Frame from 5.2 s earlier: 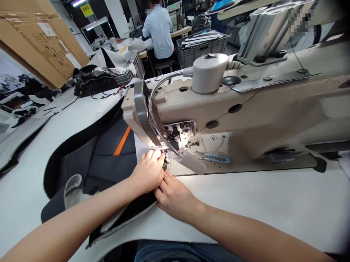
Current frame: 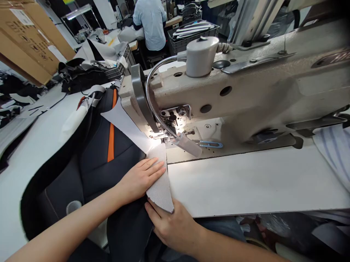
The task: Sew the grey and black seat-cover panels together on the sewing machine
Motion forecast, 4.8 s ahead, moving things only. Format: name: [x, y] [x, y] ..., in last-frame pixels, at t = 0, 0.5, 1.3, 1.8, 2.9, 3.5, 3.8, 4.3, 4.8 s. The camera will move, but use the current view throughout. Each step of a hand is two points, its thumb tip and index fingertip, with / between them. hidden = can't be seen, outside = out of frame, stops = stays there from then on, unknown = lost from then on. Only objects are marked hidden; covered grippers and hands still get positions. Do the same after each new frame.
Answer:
black and grey seat cover with orange stripe: [101, 175] [103, 161] [105, 153] [106, 145] [111, 150] [108, 146] [88, 163] [63, 217] [91, 203]
left hand: [153, 177]/[164, 169] [149, 159]/[164, 154] [155, 157]/[163, 156] [158, 149]/[160, 150] [157, 140]/[157, 144] [144, 132]/[138, 121] [130, 155]/[130, 144] [126, 162]/[112, 174] [121, 179]/[133, 185]
right hand: [153, 219]/[145, 205] [157, 195]/[148, 182] [154, 198]/[152, 175] [157, 178]/[154, 165] [160, 178]/[151, 169] [157, 179]/[150, 178] [158, 181]/[151, 181] [143, 167]/[133, 158] [145, 161]/[135, 153]

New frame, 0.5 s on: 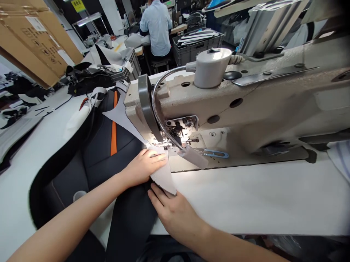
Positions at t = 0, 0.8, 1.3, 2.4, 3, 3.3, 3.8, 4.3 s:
black and grey seat cover with orange stripe: [104, 167] [107, 160] [108, 151] [112, 155] [109, 151] [89, 167] [60, 227] [90, 214]
left hand: [151, 167]/[166, 162] [158, 165]/[166, 164] [160, 157]/[163, 157] [160, 147]/[160, 151] [147, 137]/[141, 126] [131, 161]/[132, 150] [127, 170]/[112, 182] [121, 188]/[133, 195]
right hand: [158, 206]/[149, 192] [155, 209]/[154, 184] [159, 188]/[156, 173] [162, 187]/[153, 177] [159, 190]/[151, 187] [160, 192]/[153, 191] [145, 175]/[134, 165] [147, 169]/[137, 161]

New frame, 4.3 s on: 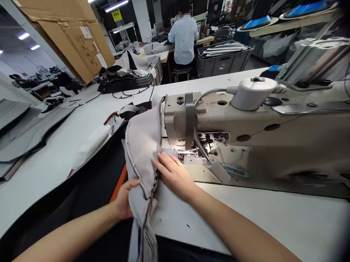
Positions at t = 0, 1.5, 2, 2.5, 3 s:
black and grey seat cover with orange stripe: [112, 200] [133, 183] [134, 183] [132, 183] [137, 180]
left hand: [139, 183]/[149, 193] [174, 165]/[178, 164] [174, 167]/[179, 165] [170, 167]/[176, 161] [177, 164]/[181, 162]
right hand: [164, 171]/[156, 161] [185, 178]/[178, 172] [185, 179]/[178, 173] [183, 179]/[176, 176] [190, 175]/[180, 169]

